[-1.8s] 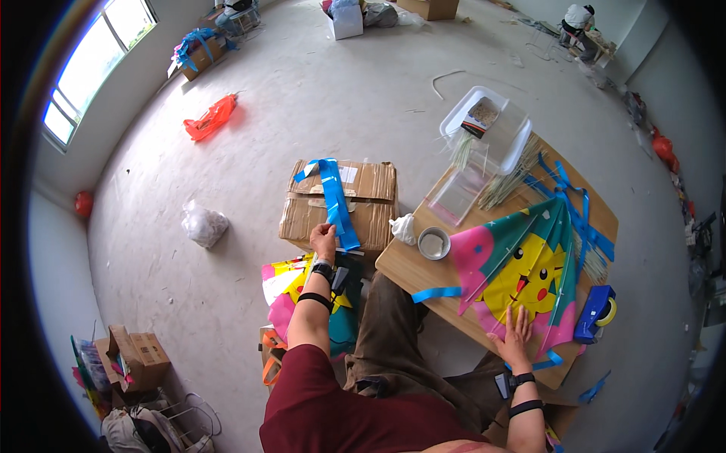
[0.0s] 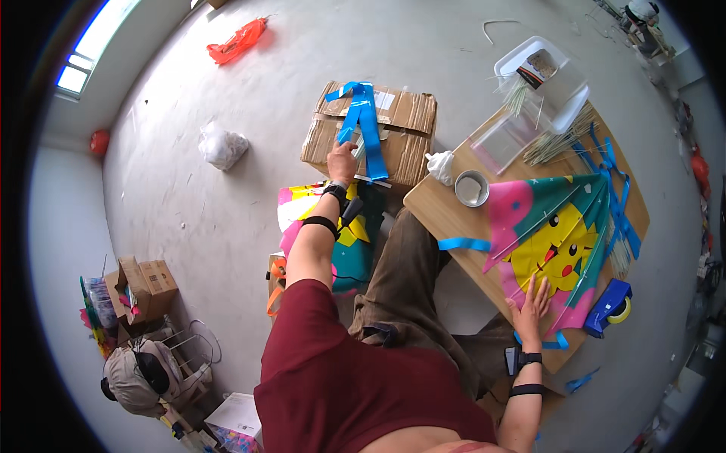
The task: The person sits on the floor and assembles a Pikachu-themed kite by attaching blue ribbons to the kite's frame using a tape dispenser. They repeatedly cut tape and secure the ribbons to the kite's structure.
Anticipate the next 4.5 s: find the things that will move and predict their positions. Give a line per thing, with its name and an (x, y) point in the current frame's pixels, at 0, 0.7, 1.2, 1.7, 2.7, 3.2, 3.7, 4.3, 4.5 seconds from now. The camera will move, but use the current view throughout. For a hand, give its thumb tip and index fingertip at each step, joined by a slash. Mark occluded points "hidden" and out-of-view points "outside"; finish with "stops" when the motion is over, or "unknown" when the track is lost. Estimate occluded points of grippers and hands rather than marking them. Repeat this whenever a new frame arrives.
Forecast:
long blue ribbon: (349, 119) (344, 130) (344, 130) (348, 125) (337, 102) (307, 76) (394, 193) (471, 332) (475, 343)
bundle of long pale sticks: (358, 147) (329, 202) (329, 204) (330, 200) (331, 191) stops
left hand: (346, 151)/(353, 146) (375, 168)/(363, 168) (368, 165)/(362, 164) (360, 155)/(353, 153) (331, 108)/(326, 106) (281, 40)/(293, 32) (416, 247)/(423, 225) (474, 380)/(498, 352) (471, 382)/(499, 354)

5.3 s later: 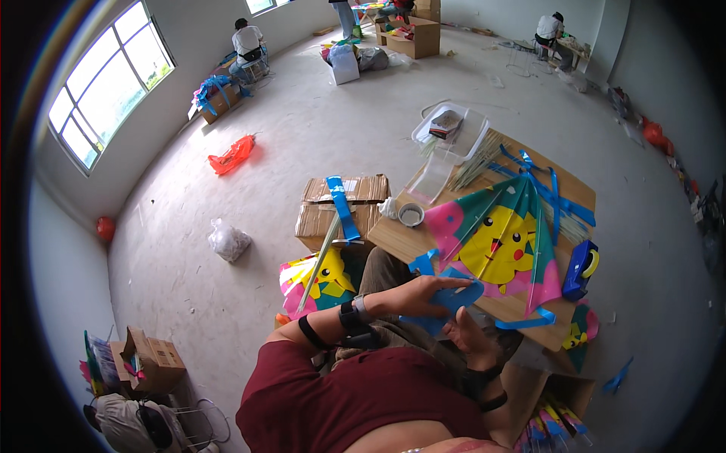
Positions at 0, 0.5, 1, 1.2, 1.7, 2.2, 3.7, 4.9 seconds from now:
long blue ribbon: (451, 299) (440, 307) (439, 305) (440, 305) (442, 305) (455, 301) (466, 295) (466, 295)
left hand: (446, 313)/(473, 280) (440, 321)/(472, 277) (435, 317)/(465, 269) (434, 320)/(464, 266) (432, 317)/(451, 258) (424, 321)/(447, 285) (376, 307)/(386, 295) (375, 304)/(387, 290)
right hand: (463, 309)/(441, 301) (460, 298)/(442, 289) (443, 300)/(440, 286) (444, 299)/(438, 285) (459, 292)/(450, 282) (501, 279)/(485, 260) (570, 280)/(567, 266) unknown

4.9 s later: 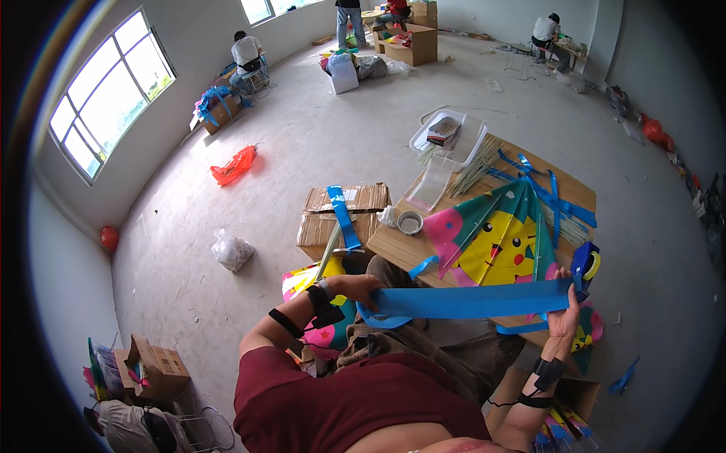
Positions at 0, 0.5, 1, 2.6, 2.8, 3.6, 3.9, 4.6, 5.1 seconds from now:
long blue ribbon: (465, 301) (469, 295) (451, 296) (395, 301) (393, 302) (399, 305) (420, 324) (420, 321) (434, 321)
left hand: (374, 312)/(386, 298) (368, 310)/(372, 301) (346, 320)/(346, 308) (453, 327)/(460, 324) (457, 324)/(464, 322) (453, 318)/(455, 320) (449, 302)/(462, 303) (443, 289)/(456, 292) (439, 282)/(451, 289)

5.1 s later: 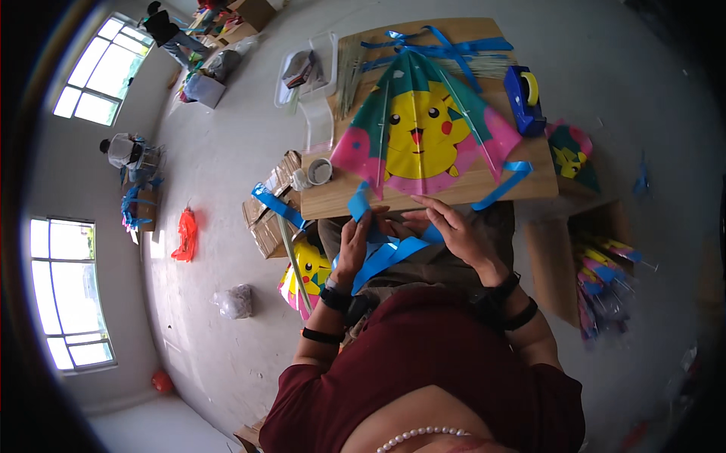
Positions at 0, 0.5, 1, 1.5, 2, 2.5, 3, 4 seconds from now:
long blue ribbon: (388, 254) (400, 250) (395, 255) (360, 248) (362, 258) stops
left hand: (368, 213)/(386, 209) (373, 217)/(391, 223) (395, 217)/(405, 213) (436, 233)/(433, 230) (440, 221)/(438, 222) (431, 209)/(429, 214) stops
right hand: (429, 211)/(413, 197) (419, 213)/(408, 193) (424, 212)/(413, 191) (438, 200)/(423, 186) (450, 182)/(438, 174) (450, 192)/(442, 181) (443, 201)/(433, 187) (445, 203)/(431, 189)

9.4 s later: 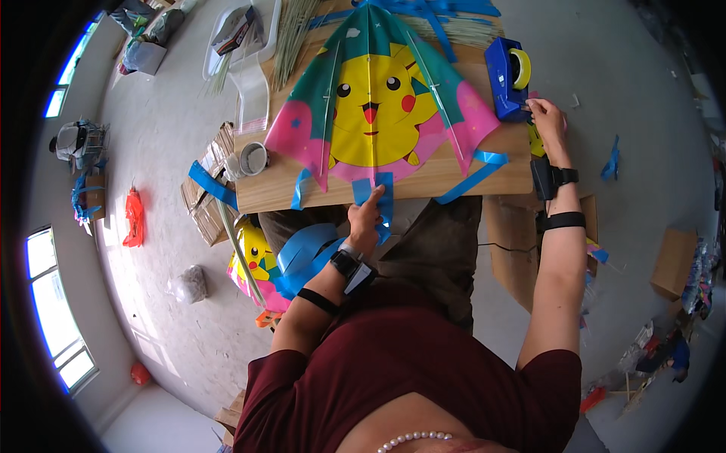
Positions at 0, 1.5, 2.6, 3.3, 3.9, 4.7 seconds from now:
right hand: (530, 101)/(529, 102) (529, 129)/(527, 129) (400, 171)/(391, 171) (396, 173)/(390, 174) (393, 174)/(389, 174) (389, 177)/(389, 173)

